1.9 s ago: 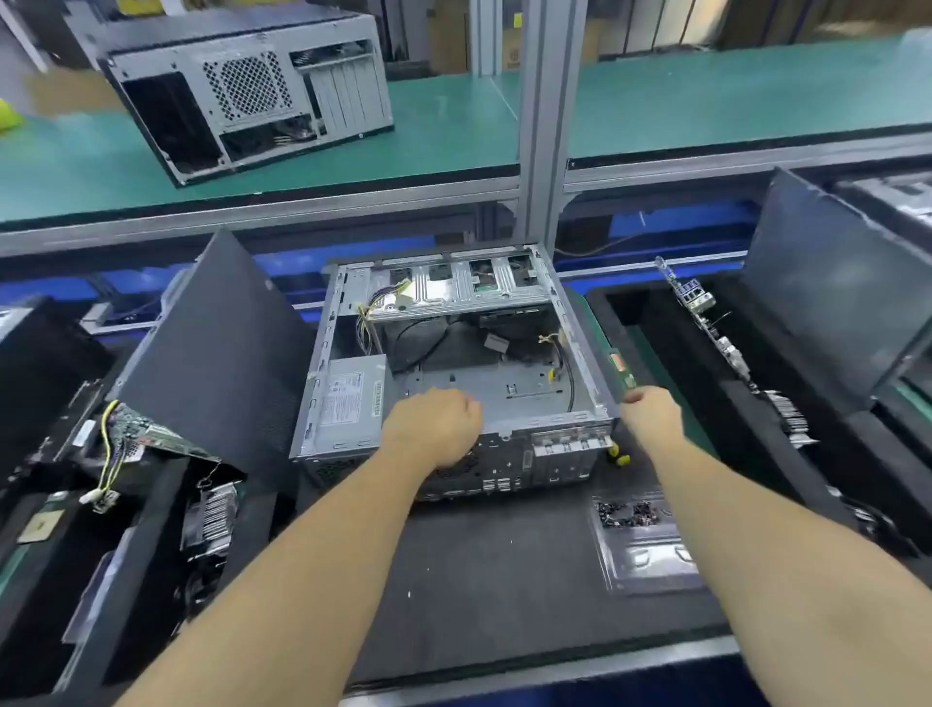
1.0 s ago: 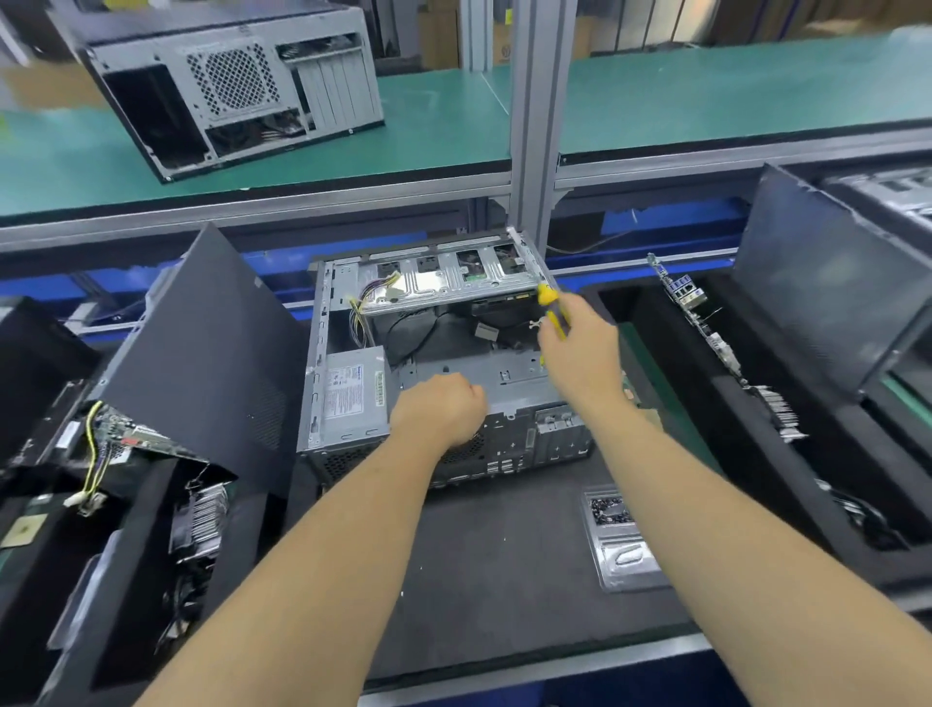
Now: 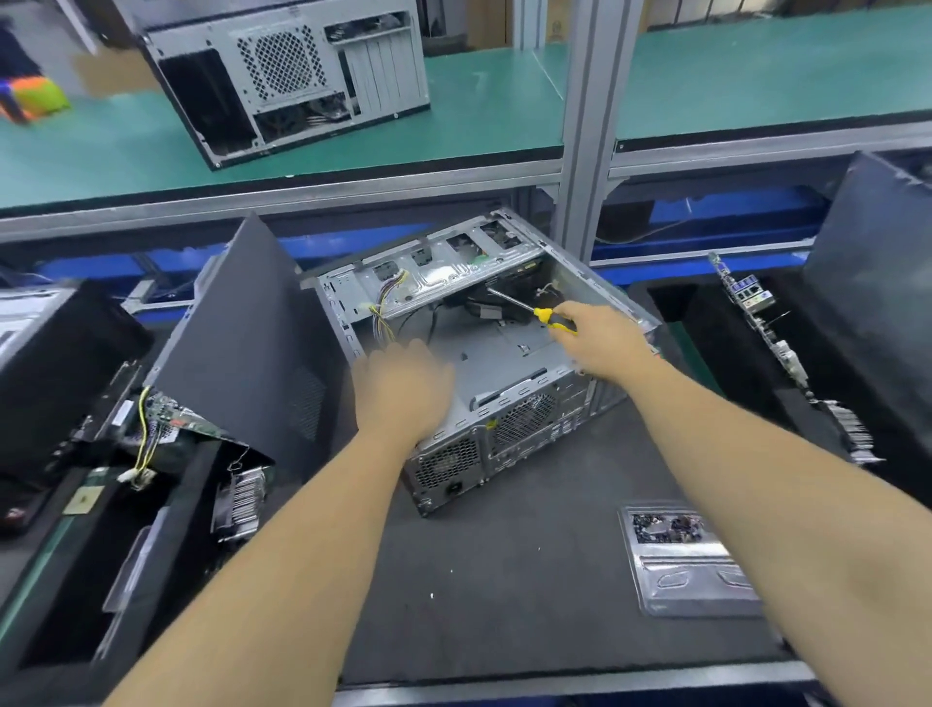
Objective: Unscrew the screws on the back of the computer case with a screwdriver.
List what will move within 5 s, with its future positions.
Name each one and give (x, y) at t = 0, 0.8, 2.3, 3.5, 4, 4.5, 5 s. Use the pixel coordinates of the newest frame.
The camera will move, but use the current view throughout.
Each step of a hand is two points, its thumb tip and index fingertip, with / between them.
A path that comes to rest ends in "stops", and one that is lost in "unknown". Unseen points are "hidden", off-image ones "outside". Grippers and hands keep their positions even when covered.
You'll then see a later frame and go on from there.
yellow and black screwdriver: (542, 315) (510, 331) (585, 397) (615, 448) (614, 445) (611, 461) (606, 451)
left hand: (443, 366)/(417, 364) (456, 365)/(424, 372) (483, 372)/(476, 368) (483, 371)/(476, 365) (485, 364)/(478, 359) (481, 357)/(476, 354) (478, 369)/(465, 358)
right hand: (553, 328)/(556, 322) (517, 348)/(524, 343) (577, 402)/(599, 420) (611, 447)/(633, 471) (607, 444)/(632, 468) (597, 443)/(605, 480) (612, 448)/(604, 465)

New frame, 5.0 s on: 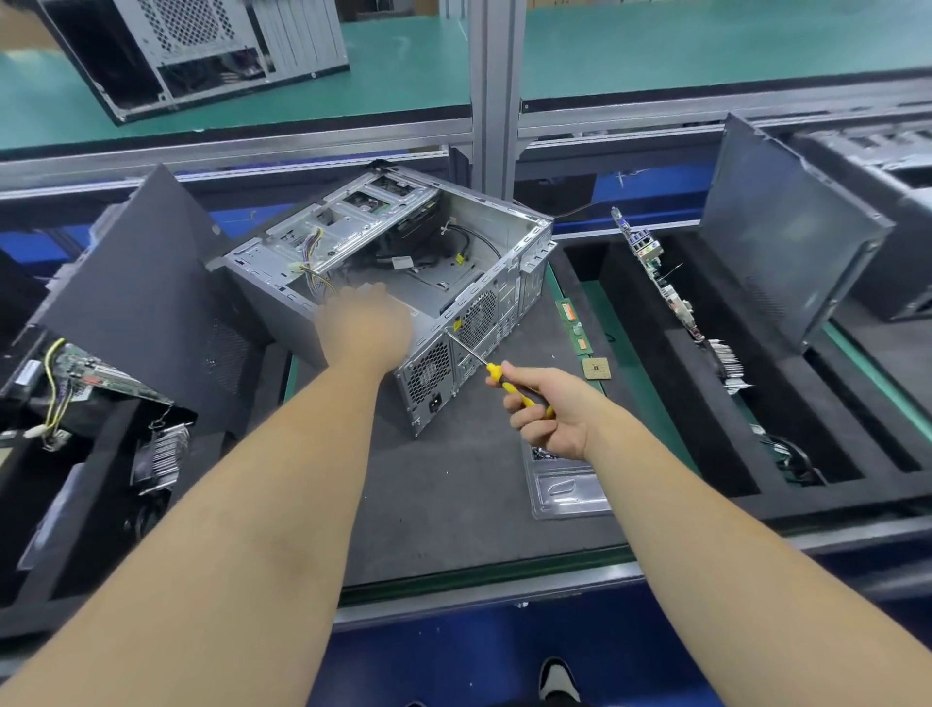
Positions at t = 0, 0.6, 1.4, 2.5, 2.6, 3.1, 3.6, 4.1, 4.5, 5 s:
left hand: (385, 309)/(377, 303) (405, 310)/(389, 310) (396, 309)/(390, 305) (394, 309)/(390, 306) (394, 309)/(389, 305) (398, 309)/(389, 307) (396, 309)/(391, 305) (397, 305)/(386, 311) (416, 314)/(392, 315) (412, 313)/(392, 316)
right hand: (499, 370)/(493, 385) (499, 357)/(497, 391) (505, 374)/(503, 383) (504, 368)/(496, 368) (501, 365)/(497, 369) (494, 359)/(507, 380) (509, 370)/(501, 384) (505, 361)/(495, 395) (509, 355)/(503, 393) (511, 356)/(509, 399)

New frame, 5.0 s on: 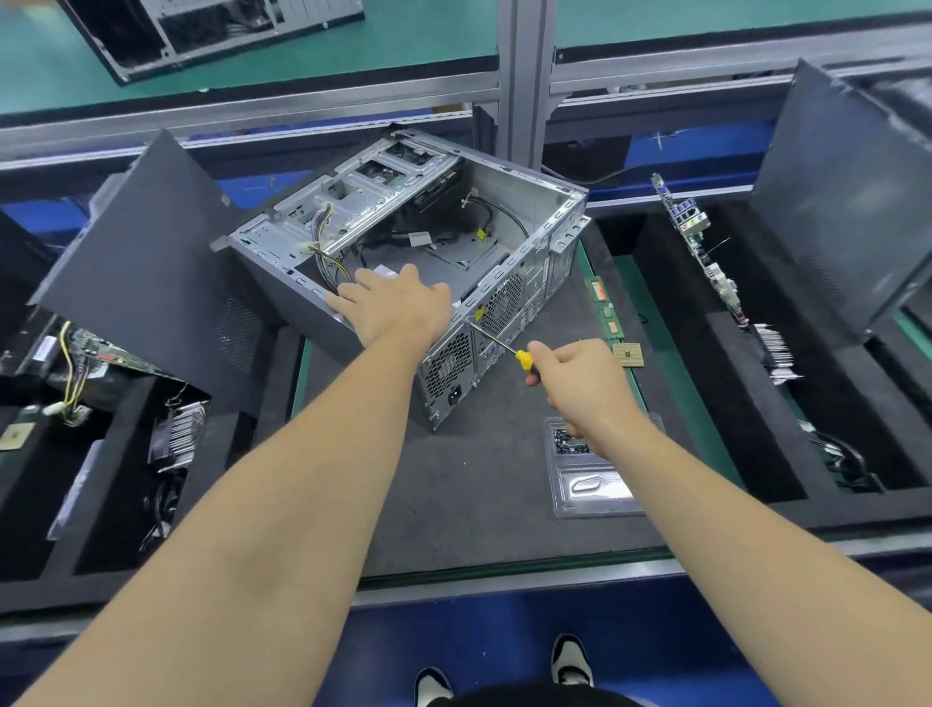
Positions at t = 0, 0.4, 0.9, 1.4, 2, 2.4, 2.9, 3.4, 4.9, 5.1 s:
right hand: (536, 344)/(532, 391) (534, 348)/(555, 397) (522, 359)/(550, 398) (532, 355)/(551, 384) (530, 344)/(529, 379) (524, 351)/(526, 378) (522, 338)/(535, 376) (522, 340)/(532, 381) (516, 355)/(524, 389) (518, 348)/(526, 383)

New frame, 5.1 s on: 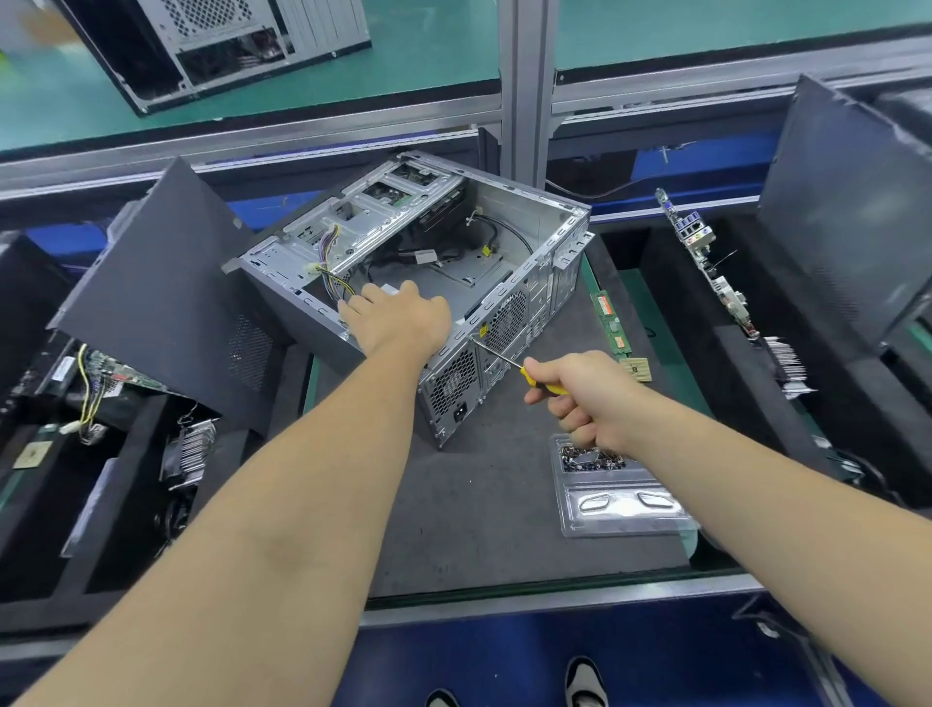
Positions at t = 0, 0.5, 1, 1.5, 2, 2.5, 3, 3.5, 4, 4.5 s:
right hand: (522, 366)/(530, 400) (522, 361)/(534, 400) (520, 365)/(534, 406) (520, 365)/(540, 396) (523, 363)/(576, 388) (527, 367)/(537, 398) (531, 368)/(519, 395) (540, 373)/(534, 386) (541, 366)/(540, 376) (529, 355)/(544, 383)

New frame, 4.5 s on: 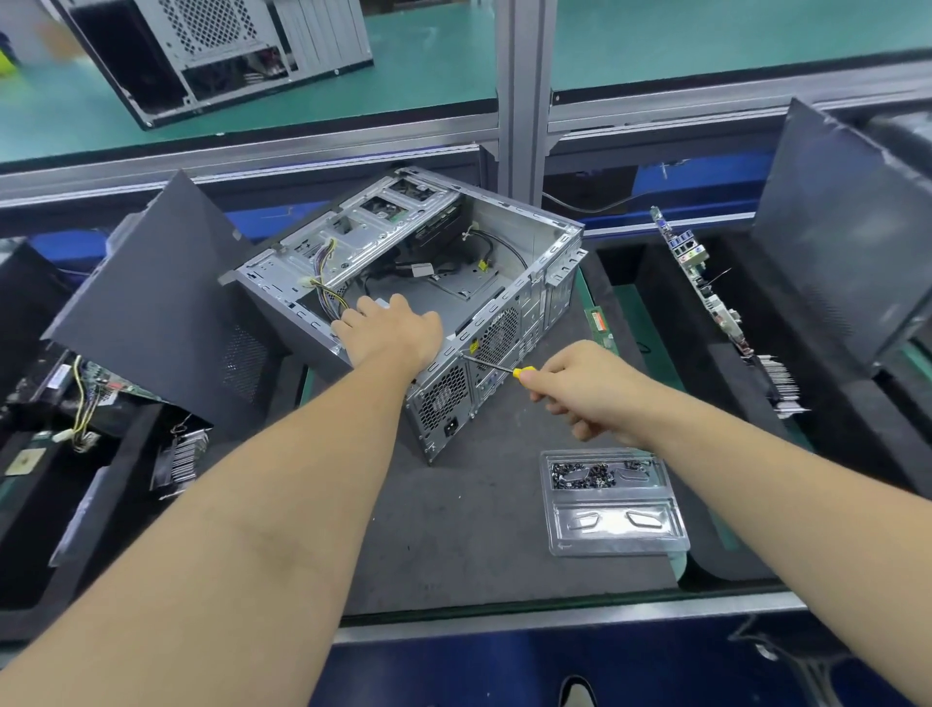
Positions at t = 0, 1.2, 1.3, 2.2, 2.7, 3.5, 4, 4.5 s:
yellow and black screwdriver: (520, 373) (518, 393) (520, 392) (518, 387) (516, 385) (516, 382) (514, 387) (506, 388)
left hand: (417, 319)/(390, 316) (417, 318)/(390, 315) (418, 318)/(391, 315) (417, 319)/(391, 318) (401, 310)/(377, 313) (415, 309)/(384, 301) (399, 311)/(368, 309) (398, 310)/(367, 308)
right hand: (518, 373)/(532, 401) (515, 396)/(503, 420) (521, 388)/(509, 416) (514, 383)/(516, 413) (509, 378)/(513, 415) (512, 374)/(523, 415) (510, 375)/(519, 416) (506, 380)/(539, 423)

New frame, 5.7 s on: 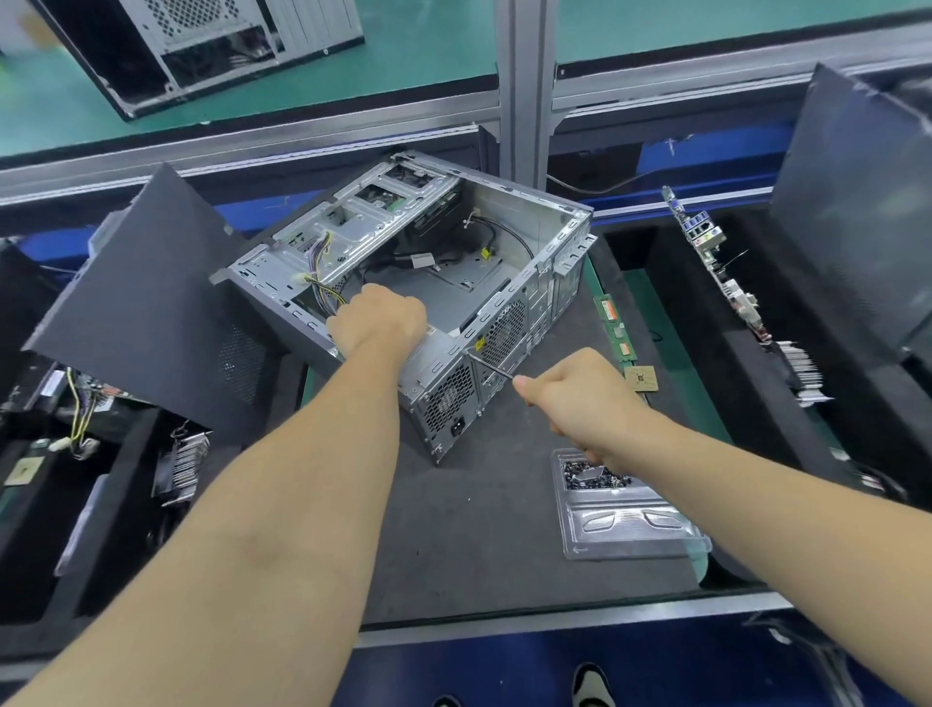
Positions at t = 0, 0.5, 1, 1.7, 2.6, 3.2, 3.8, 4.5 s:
left hand: (395, 312)/(373, 310) (397, 311)/(375, 311) (411, 295)/(385, 295) (419, 312)/(396, 310) stops
right hand: (516, 373)/(545, 405) (535, 430)/(553, 419) (529, 388)/(527, 377) (517, 384)/(541, 409) (545, 399)/(547, 395) (539, 389)/(546, 390) (545, 387)/(545, 389) (543, 385)/(539, 392)

